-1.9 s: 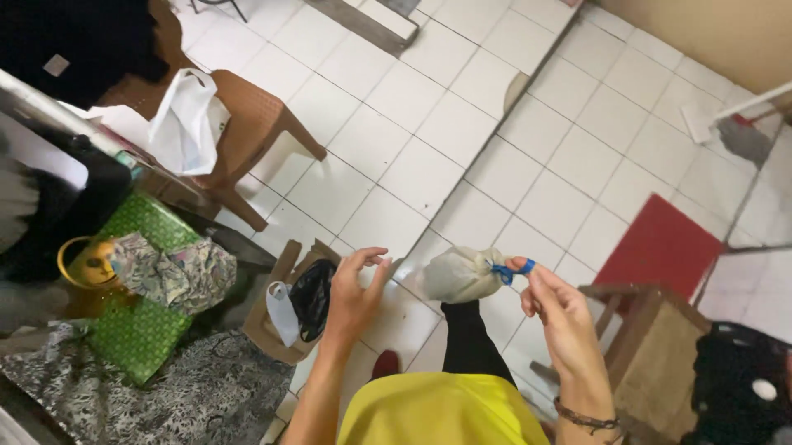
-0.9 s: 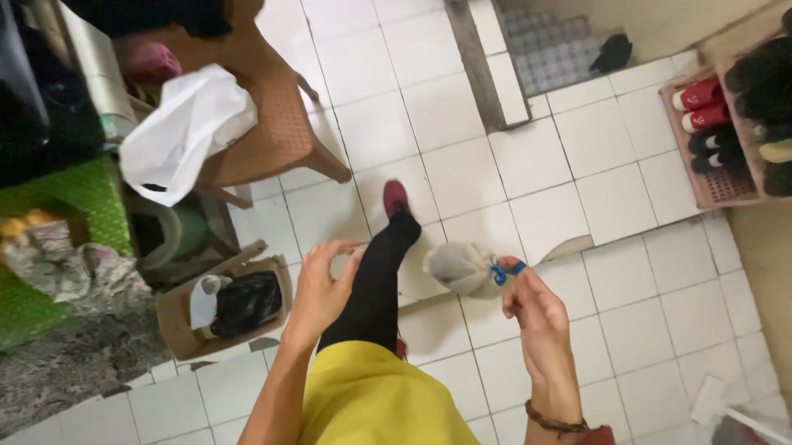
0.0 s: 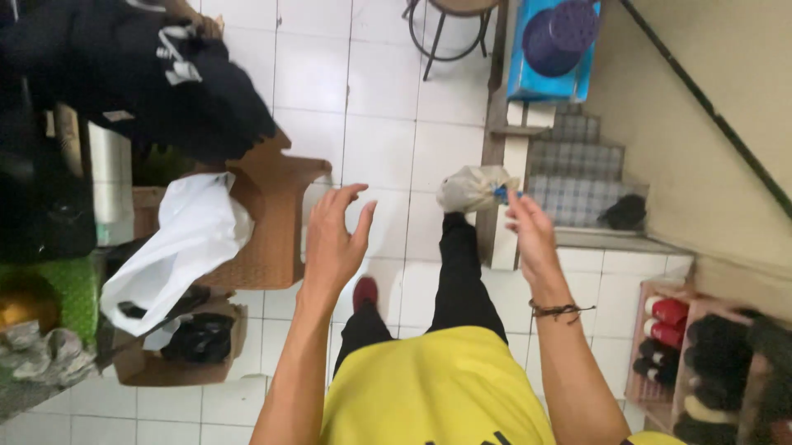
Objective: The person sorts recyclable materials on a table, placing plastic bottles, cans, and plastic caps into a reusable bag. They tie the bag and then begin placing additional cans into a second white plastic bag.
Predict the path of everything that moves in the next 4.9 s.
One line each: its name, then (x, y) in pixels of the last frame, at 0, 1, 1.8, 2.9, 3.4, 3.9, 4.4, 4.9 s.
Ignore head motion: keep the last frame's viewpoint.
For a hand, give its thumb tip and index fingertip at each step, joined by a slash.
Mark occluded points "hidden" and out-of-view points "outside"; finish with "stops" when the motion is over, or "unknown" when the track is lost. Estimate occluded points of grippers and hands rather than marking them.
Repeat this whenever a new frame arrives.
small filled bag with blue tie: (473, 189) (461, 137) outside stops
left hand: (371, 207)/(363, 191) (405, 201)/(396, 194) outside outside outside outside outside outside
right hand: (514, 193)/(507, 198) (468, 166)/(469, 170) (333, 301)/(332, 290) outside outside outside outside outside

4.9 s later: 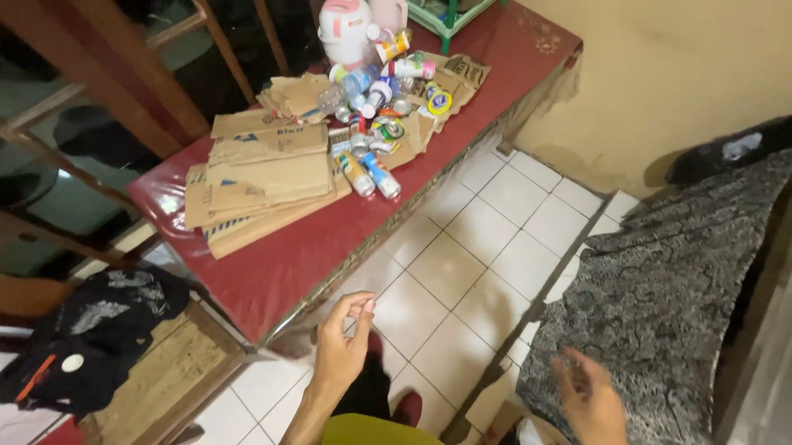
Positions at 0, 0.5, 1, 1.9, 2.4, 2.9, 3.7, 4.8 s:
small white plastic bag: outside outside outside outside outside outside outside (501, 423)
left hand: (371, 306)/(372, 296) (448, 246)/(448, 242) (557, 300)/(554, 300) outside outside outside outside (493, 396)/(494, 385)
right hand: (555, 364)/(567, 349) (582, 302)/(596, 286) outside outside outside outside outside (508, 444)/(506, 434)

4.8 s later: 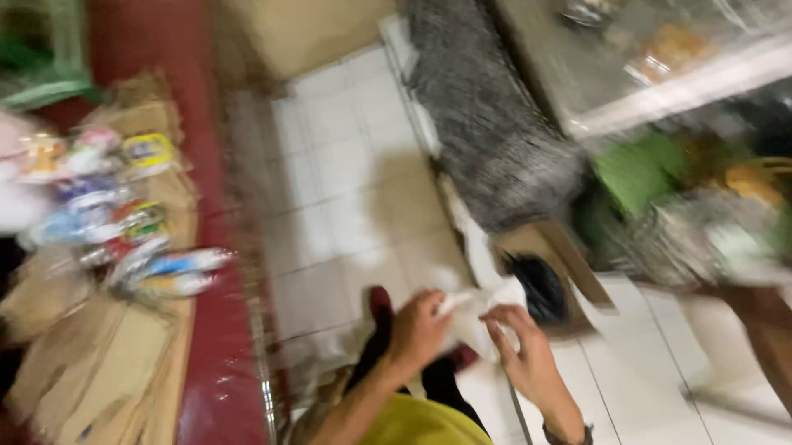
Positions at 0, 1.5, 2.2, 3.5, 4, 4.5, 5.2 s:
small white plastic bag: (480, 309) outside outside outside outside outside outside
orange and yellow drink can: hidden hidden (28, 205) (28, 205) (28, 205) (43, 202) outside
left hand: (452, 306)/(445, 298) (164, 163)/(176, 162) (33, 183)/(15, 181) (4, 131)/(49, 128) (30, 200)/(75, 190) (28, 244)/(63, 250) outside
right hand: (492, 328)/(486, 321) (257, 152)/(248, 152) (154, 153)/(154, 163) (117, 153)/(123, 167) (24, 180)/(20, 189) (63, 204)/(24, 208) outside

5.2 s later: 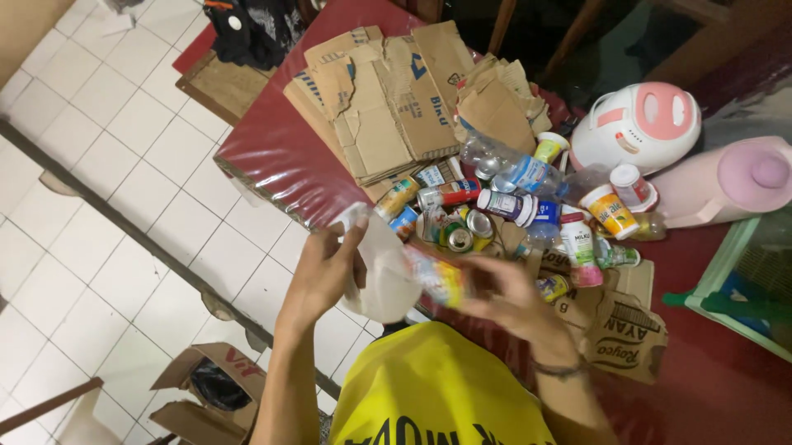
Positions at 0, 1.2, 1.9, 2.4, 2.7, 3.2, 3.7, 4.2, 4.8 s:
small white plastic bag: (381, 272) (411, 284) (462, 294) (461, 280) (456, 285) (452, 283) (427, 279) (429, 284) (427, 289)
pair of green and yellow cans: (467, 232) (483, 234) (493, 233) (498, 249) (517, 253) (519, 259) (428, 281) (421, 276) hidden
dented white and yellow can: (432, 226) (432, 226) (432, 226) (432, 226) (432, 226) (432, 226) (432, 226) (432, 226) (466, 226)
left hand: (364, 220)/(362, 251) (398, 258)/(402, 282) (443, 255)/(444, 277) (438, 235)/(448, 262) (436, 234)/(447, 260) (432, 235)/(440, 262) (410, 228)/(424, 255) (393, 257)/(405, 287) (405, 260)/(420, 286)
right hand: (465, 304)/(450, 266) (491, 246)/(507, 221) (505, 242)/(513, 211) (504, 267)/(524, 229) (524, 270)/(538, 242) (519, 274)/(542, 248) (427, 303)/(432, 263) (471, 257)/(470, 252) (448, 244)/(489, 202)

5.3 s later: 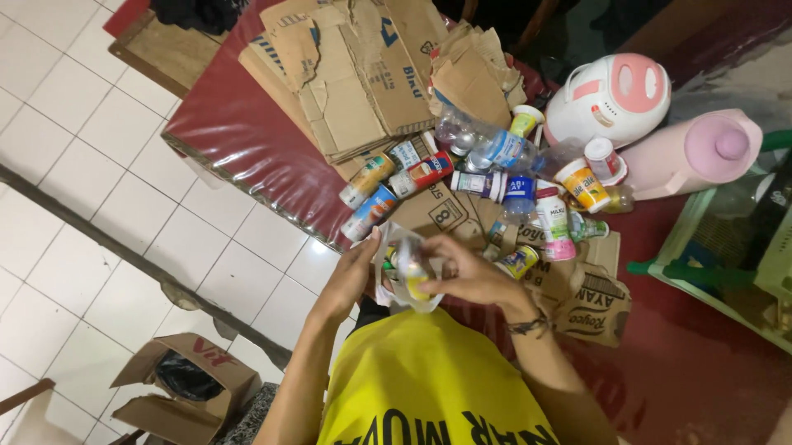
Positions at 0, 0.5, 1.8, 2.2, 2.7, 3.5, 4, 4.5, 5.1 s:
small white plastic bag: (406, 269) (400, 264) (411, 279) (439, 263) (429, 270) (432, 261) (431, 252) (430, 253) (387, 274)
dented white and yellow can: (415, 272) (405, 259) hidden (441, 261) hidden hidden hidden hidden hidden
red Nescafe can: (422, 173) (422, 173) (422, 182) (482, 174) (439, 269) (443, 255) (429, 248) (436, 247) (380, 261)
left hand: (374, 232)/(390, 243) (372, 233)/(381, 263) (415, 261)/(422, 284) (386, 228)/(421, 254) (387, 231)/(420, 252) (388, 224)/(402, 252) (406, 232)/(409, 252) (411, 234)/(413, 256) (345, 246)/(373, 262)
right hand: (424, 286)/(419, 246) (411, 269)/(417, 251) (434, 188)/(426, 169) (467, 196)/(477, 174) (439, 299)/(445, 254) (487, 267)/(486, 254) (433, 267)/(435, 228) (443, 259)/(446, 225) (443, 224)/(446, 215)

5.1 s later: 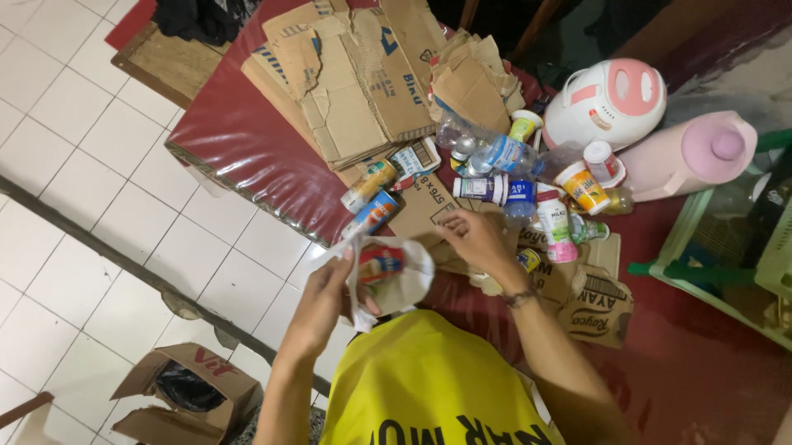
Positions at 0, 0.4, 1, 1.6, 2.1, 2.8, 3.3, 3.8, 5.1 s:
small white plastic bag: (386, 278) (343, 258) (352, 278) (397, 267) (401, 269) (424, 267) (407, 270) (422, 267) (254, 272)
red Nescafe can: (381, 263) (339, 244) (346, 260) (397, 237) (408, 244) (435, 247) (428, 248) (421, 249) hidden
blue and orange can: (371, 215) (388, 202) (418, 205) (408, 265) (418, 283) (425, 281) (415, 277) (415, 287) (230, 277)
left hand: (345, 251)/(372, 267) (288, 254)/(320, 272) (312, 266)/(339, 283) (358, 239)/(379, 257) (377, 248)/(397, 261) (371, 251)/(392, 261) (393, 255)/(408, 263) (383, 246)/(405, 248) (255, 260)/(280, 275)
right hand: (441, 229)/(443, 220) (388, 208)/(405, 218) (445, 200)/(466, 185) (418, 280)/(439, 231) (464, 247)/(454, 230) (490, 236)/(474, 230) (475, 240)/(463, 241) (481, 233)/(454, 228) (371, 216)/(373, 220)

